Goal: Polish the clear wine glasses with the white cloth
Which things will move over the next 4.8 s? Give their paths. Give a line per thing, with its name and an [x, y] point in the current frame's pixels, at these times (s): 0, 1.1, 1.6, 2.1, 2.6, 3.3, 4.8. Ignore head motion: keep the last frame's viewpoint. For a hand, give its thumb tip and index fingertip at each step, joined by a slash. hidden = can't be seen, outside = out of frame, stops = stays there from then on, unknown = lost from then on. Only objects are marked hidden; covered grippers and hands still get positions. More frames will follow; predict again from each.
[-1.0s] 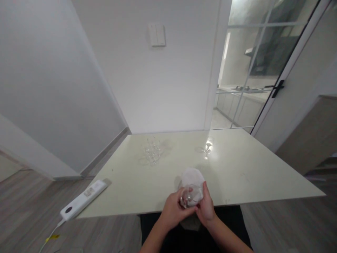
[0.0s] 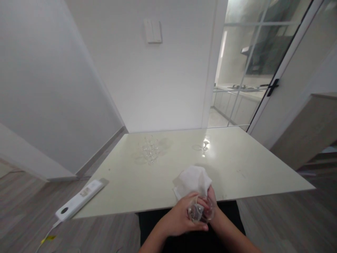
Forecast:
white cloth: [192, 181] [193, 181] [192, 186] [199, 185] [201, 193] [206, 203] [205, 200]
clear wine glass: [200, 209] [185, 190] [183, 189] [187, 186] [188, 188] [192, 192] [192, 188]
left hand: [209, 228]/[208, 209] [187, 194]/[187, 187] [174, 177]/[175, 186] [172, 179]/[174, 186] [173, 178]/[176, 187] [176, 179]/[178, 191] [175, 179]/[177, 190]
right hand: [203, 176]/[190, 182] [189, 184]/[190, 176] [189, 190]/[191, 177] [209, 177]/[198, 171] [197, 188]/[194, 185] [196, 199]/[194, 196] [195, 195]/[192, 180]

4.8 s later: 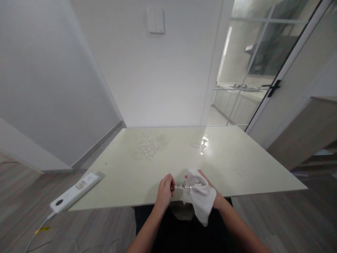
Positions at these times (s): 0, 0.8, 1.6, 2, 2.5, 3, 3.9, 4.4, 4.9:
white cloth: [201, 197] [196, 191] [189, 188] [190, 190] [187, 220] [185, 210] [184, 215] [188, 220] [187, 219]
clear wine glass: [189, 185] [188, 184] [193, 181] [192, 181] [184, 194] [183, 189] [185, 190] [187, 195] [187, 193]
left hand: [173, 176]/[174, 186] [176, 180]/[176, 188] [183, 183]/[184, 181] [176, 182]/[180, 181] [182, 198]/[184, 178] [184, 196]/[185, 177] [192, 191]/[188, 176] [191, 198]/[190, 182] [192, 197]/[190, 180]
right hand: [191, 191]/[189, 177] [192, 187]/[191, 177] [190, 185]/[185, 177] [186, 192]/[187, 185] [186, 215]/[182, 212] [185, 210]/[183, 207] [184, 207]/[181, 206] [183, 211]/[181, 209] [184, 206]/[181, 205]

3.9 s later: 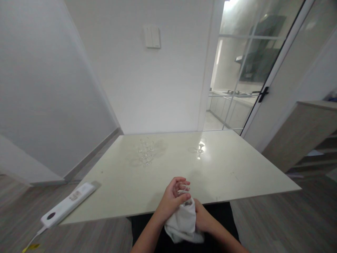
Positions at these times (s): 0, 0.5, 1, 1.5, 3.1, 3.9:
white cloth: [183, 223] [187, 228] [186, 226] [191, 210] [192, 216] [210, 178]
clear wine glass: [184, 196] [186, 201] [186, 199] [179, 191] [184, 194] [213, 169]
left hand: [190, 196]/[186, 182] [190, 203]/[188, 188] [190, 202]/[188, 185] [182, 190]/[178, 178] [192, 196]/[185, 179] [193, 213]/[187, 188]
right hand: [183, 214]/[180, 213] [182, 218]/[179, 216] [182, 213]/[179, 212] [194, 190]/[186, 198] [186, 208]/[184, 192] [209, 168]/[206, 166]

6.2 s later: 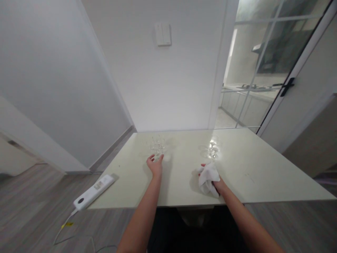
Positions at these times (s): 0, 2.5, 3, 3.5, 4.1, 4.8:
clear wine glass: [157, 153] [198, 174] stops
left hand: [162, 155]/[153, 156] [195, 181]/[193, 168] [193, 177]/[189, 167] [191, 175]/[189, 170] stops
right hand: [207, 170]/[203, 165] [210, 169]/[208, 172] [208, 174]/[209, 167] stops

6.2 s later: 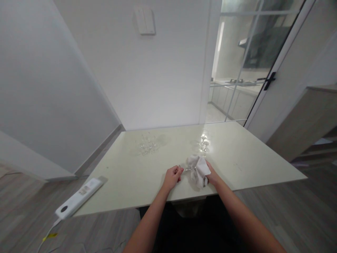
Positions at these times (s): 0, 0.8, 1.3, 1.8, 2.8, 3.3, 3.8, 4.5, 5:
left hand: [182, 168]/[181, 175] [180, 166]/[182, 168] [180, 166]/[183, 169] [180, 166]/[183, 169] [182, 168]/[181, 162] [184, 171]/[182, 163] stops

